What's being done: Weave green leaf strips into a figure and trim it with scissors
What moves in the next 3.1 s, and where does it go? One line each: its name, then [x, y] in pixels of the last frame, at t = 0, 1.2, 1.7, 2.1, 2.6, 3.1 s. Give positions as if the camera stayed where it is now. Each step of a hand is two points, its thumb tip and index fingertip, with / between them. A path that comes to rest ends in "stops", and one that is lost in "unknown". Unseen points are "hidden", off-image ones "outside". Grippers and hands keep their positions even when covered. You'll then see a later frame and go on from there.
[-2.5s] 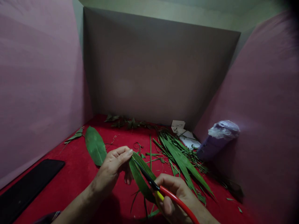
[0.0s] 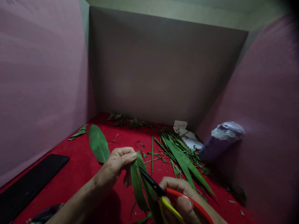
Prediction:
scissors with red and yellow handles: hidden [168, 197] [169, 179] [168, 174] [169, 178] [166, 169]
long green leaf split into two strips: [144, 184] [146, 184] [155, 189] [159, 186] [156, 183] [144, 116]
left hand: [137, 153]/[134, 167] [135, 150]/[132, 163] [132, 146]/[130, 155] [131, 143]/[134, 155] [137, 149]/[134, 156] [116, 139]/[116, 137]

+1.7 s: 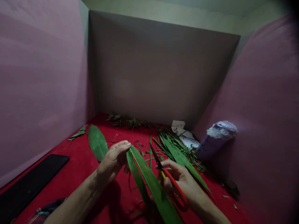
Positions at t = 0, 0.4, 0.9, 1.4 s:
scissors with red and yellow handles: [165, 174] [165, 170] [166, 173] [163, 166]
long green leaf split into two strips: [152, 184] [156, 181] [154, 179] [143, 116]
left hand: [131, 144]/[128, 153] [130, 142]/[133, 154] [136, 147]/[132, 154] [115, 138]/[115, 136]
right hand: [161, 180]/[161, 169] [158, 182]/[161, 169] [160, 184]/[162, 170] [162, 166]/[163, 160]

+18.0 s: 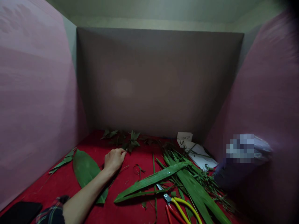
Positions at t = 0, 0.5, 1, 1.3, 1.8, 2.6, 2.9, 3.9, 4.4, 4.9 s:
long green leaf split into two strips: [150, 180] [150, 180] [150, 180] [155, 182] [145, 181] [166, 185] [155, 183] [158, 181] [136, 158] [95, 147]
left hand: [126, 152]/[125, 154] [117, 138]/[119, 144] [127, 181]/[130, 182] [127, 193]/[128, 192] [126, 191]/[126, 195] outside outside outside [136, 213]/[131, 210] [111, 187]/[107, 183]

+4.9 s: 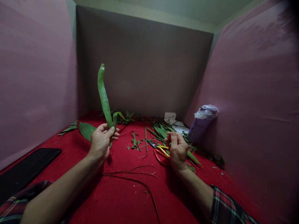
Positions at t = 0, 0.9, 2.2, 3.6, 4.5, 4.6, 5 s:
long green leaf split into two strips: [105, 103] [110, 106] [119, 110] [150, 133] [151, 132] [151, 132] [154, 133]
left hand: [118, 128]/[114, 127] [117, 131]/[115, 131] [122, 134]/[120, 133] [140, 158]/[142, 155] [141, 155]/[142, 154] [141, 155]/[142, 154] [143, 156]/[142, 156]
right hand: [174, 133]/[168, 135] [170, 137]/[173, 146] [173, 138]/[173, 142] [147, 154]/[147, 155] [149, 153]/[148, 154] [149, 153]/[148, 154] [149, 154]/[149, 157]

